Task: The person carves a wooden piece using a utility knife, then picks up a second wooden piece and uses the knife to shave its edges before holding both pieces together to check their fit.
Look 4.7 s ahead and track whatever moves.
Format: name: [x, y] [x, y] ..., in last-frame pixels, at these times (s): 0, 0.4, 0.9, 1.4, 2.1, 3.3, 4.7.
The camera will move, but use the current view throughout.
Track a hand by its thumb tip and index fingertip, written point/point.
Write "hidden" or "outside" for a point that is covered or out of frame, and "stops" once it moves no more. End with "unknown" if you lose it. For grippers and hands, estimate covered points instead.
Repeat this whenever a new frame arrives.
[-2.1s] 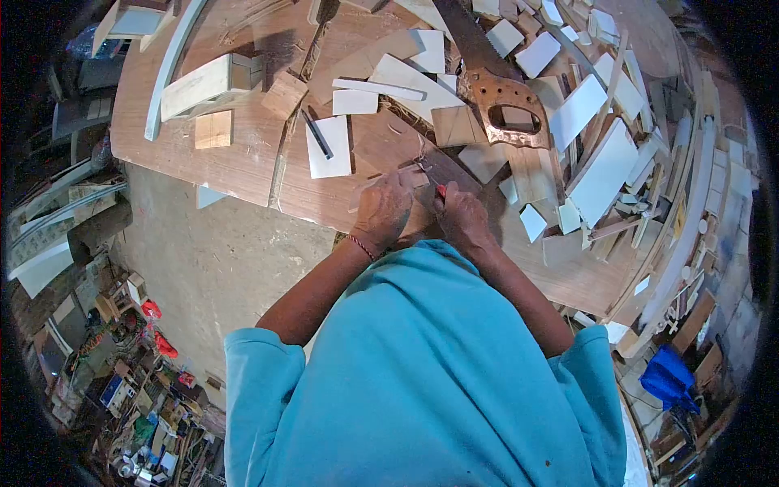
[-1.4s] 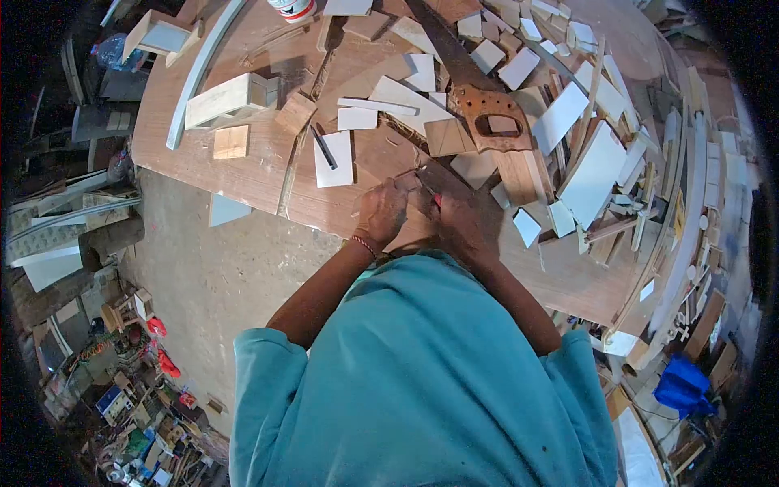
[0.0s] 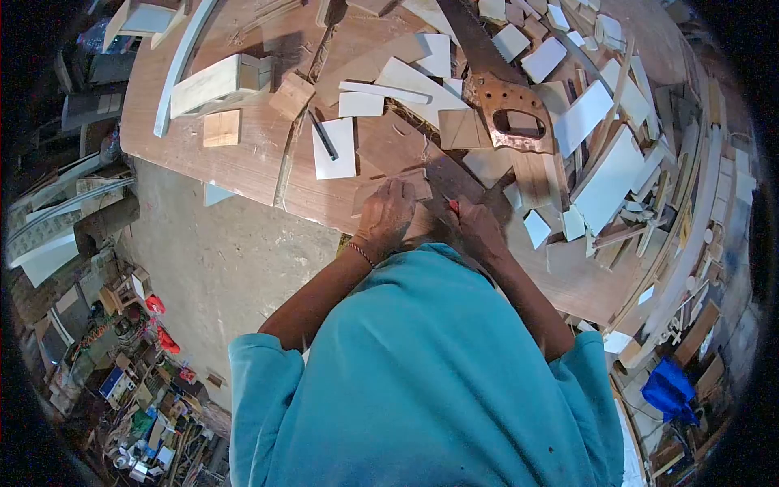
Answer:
red utility knife: [453, 206] [444, 197] [440, 186] [441, 192] [440, 196] [482, 200] [450, 212]
small brown wooden box piece: [394, 191] [395, 189] [395, 188] [396, 189] [405, 196] [396, 212] [392, 202]
left hand: [407, 198]/[406, 193] [403, 197]/[406, 190] [402, 199]/[406, 190] [402, 199]/[406, 188] [402, 193]/[414, 178] [397, 229]/[412, 206] [398, 210]/[407, 194]
right hand: [447, 212]/[459, 210] [440, 204]/[451, 203] [439, 191]/[442, 189] [439, 198]/[449, 199] [434, 200]/[443, 200] [464, 163]/[474, 161] [449, 209]/[454, 216]

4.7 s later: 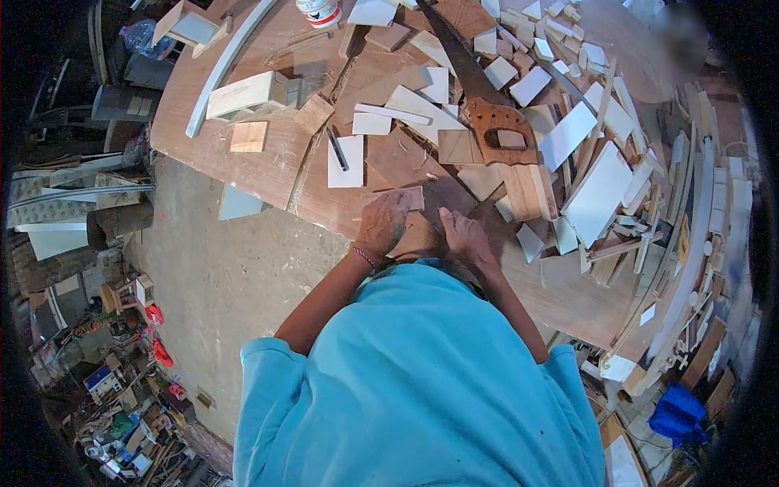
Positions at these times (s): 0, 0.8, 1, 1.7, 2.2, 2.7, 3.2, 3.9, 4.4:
red utility knife: [446, 217] [437, 210] [437, 207] [434, 202] [434, 204] [434, 202] [435, 202] [442, 203] [443, 226]
left hand: [398, 210]/[407, 196] [405, 195]/[410, 186] [404, 197]/[409, 188] [400, 196]/[408, 185] [402, 195]/[408, 185] [403, 194]/[405, 186] [399, 196]/[403, 187] [389, 216]/[399, 189] [398, 214]/[406, 201]
right hand: [444, 212]/[450, 223] [440, 203]/[442, 219] [435, 204]/[438, 218] [437, 194]/[439, 213] [437, 205]/[435, 211] [436, 195]/[441, 215] [437, 199]/[443, 215] [443, 198]/[445, 211] [441, 216]/[443, 221]

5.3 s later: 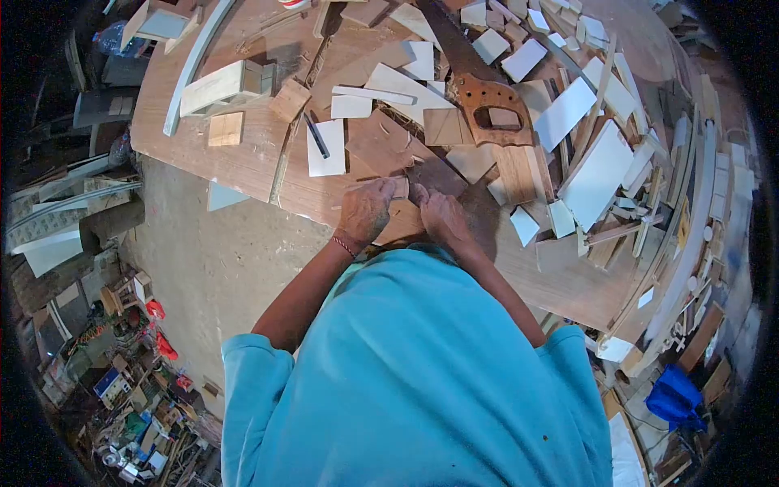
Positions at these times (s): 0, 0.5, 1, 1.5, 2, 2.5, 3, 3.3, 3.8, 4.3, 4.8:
red utility knife: [419, 195] [425, 201] [424, 197] [424, 201] [423, 197] [424, 197] [422, 194] [422, 197] [421, 196] [421, 197] [443, 220]
left hand: [382, 197]/[393, 182] [384, 198]/[393, 185] [383, 196]/[394, 181] [390, 190]/[396, 178] [384, 192]/[395, 178] [385, 191]/[393, 178] [387, 191]/[391, 178] [390, 188]/[395, 177] [386, 189]/[390, 179] [381, 193]/[388, 179] [383, 214]/[395, 189]

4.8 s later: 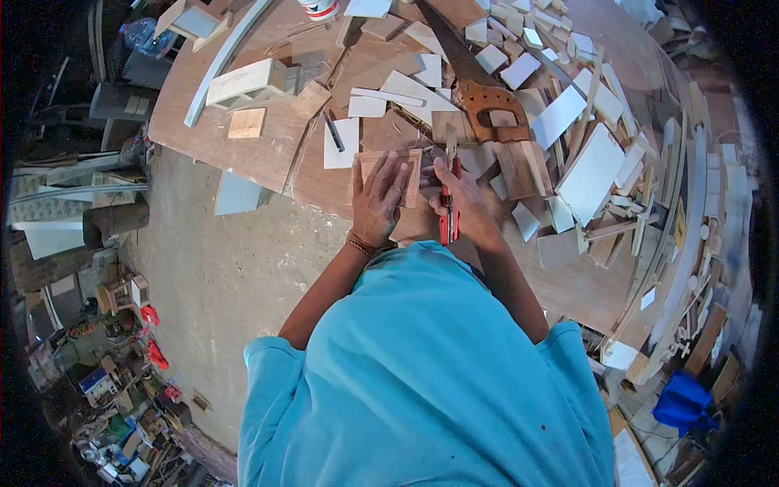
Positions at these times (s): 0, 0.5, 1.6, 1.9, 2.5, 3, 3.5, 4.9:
left hand: [394, 191]/[407, 165] [392, 195]/[396, 164] [399, 188]/[397, 185] [400, 186]/[398, 185] [396, 187]/[400, 179] [402, 188]/[401, 185] [404, 189]/[402, 185] [400, 191]/[400, 175]
right hand: [442, 162]/[433, 177] [424, 178]/[425, 173] [439, 205]/[449, 210] [436, 202]/[446, 204] [428, 196]/[440, 200] [432, 201]/[444, 207] [431, 197]/[443, 203] [441, 192]/[451, 200]

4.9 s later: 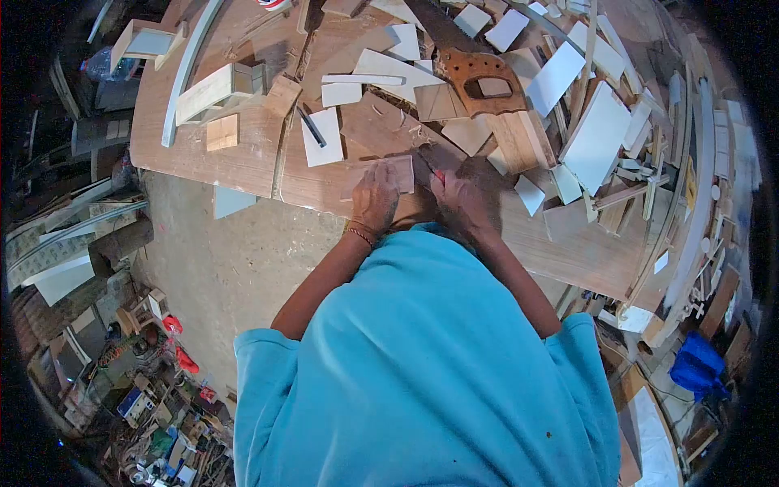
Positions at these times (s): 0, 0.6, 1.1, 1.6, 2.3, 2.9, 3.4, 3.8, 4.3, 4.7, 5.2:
red utility knife: [438, 177] [426, 173] [432, 172] [434, 182] [431, 178] [423, 169] [426, 172] [434, 172] [429, 177] [429, 173] [434, 185]
small brown wooden box piece: [382, 177] [386, 174] [387, 166] [382, 165] [383, 160] [385, 163] [384, 162] [388, 173] [388, 168] [384, 175] [385, 177]
left hand: [389, 182]/[388, 165] [389, 184]/[394, 167] [391, 169]/[399, 164] [387, 169]/[396, 163] [392, 168]/[394, 161] [392, 164]/[405, 157] [389, 164]/[401, 161] [392, 179]/[393, 176] [393, 173]/[393, 170] [387, 183]/[391, 168] [388, 182]/[390, 170]
right hand: [434, 178]/[447, 183] [426, 179]/[435, 183] [428, 172]/[431, 183] [431, 186]/[440, 190] [425, 181]/[435, 186] [422, 169]/[427, 171] [425, 173]/[432, 178] [431, 173]/[437, 181] [427, 182]/[434, 184] [429, 175]/[435, 177] [431, 189]/[443, 190]

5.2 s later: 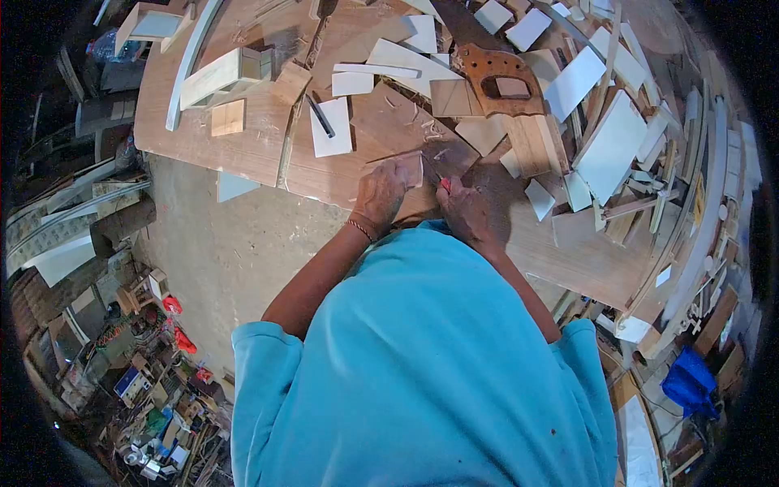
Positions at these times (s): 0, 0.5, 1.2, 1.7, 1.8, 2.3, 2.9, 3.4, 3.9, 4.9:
red utility knife: [444, 184] [436, 176] [453, 176] [448, 176] [447, 176] [443, 169] [443, 169] [442, 172] [442, 170] [463, 183]
small brown wooden box piece: [394, 173] [393, 166] [399, 168] [399, 160] [399, 158] [399, 154] [399, 154] [399, 153] [400, 155] [395, 174]
left hand: [398, 178]/[400, 167] [396, 173]/[399, 168] [402, 173]/[408, 152] [407, 163]/[413, 156] [404, 162]/[409, 157] [402, 160]/[409, 154] [404, 160]/[406, 155] [405, 157]/[406, 154] [405, 160]/[407, 157] [393, 206]/[339, 166]
right hand: [441, 187]/[453, 189] [435, 182]/[446, 181] [447, 175]/[451, 180] [440, 178]/[448, 176] [441, 179]/[449, 178] [439, 174]/[444, 175] [442, 173]/[442, 173] [440, 175]/[441, 172] [438, 172]/[446, 176] [440, 185]/[444, 175]

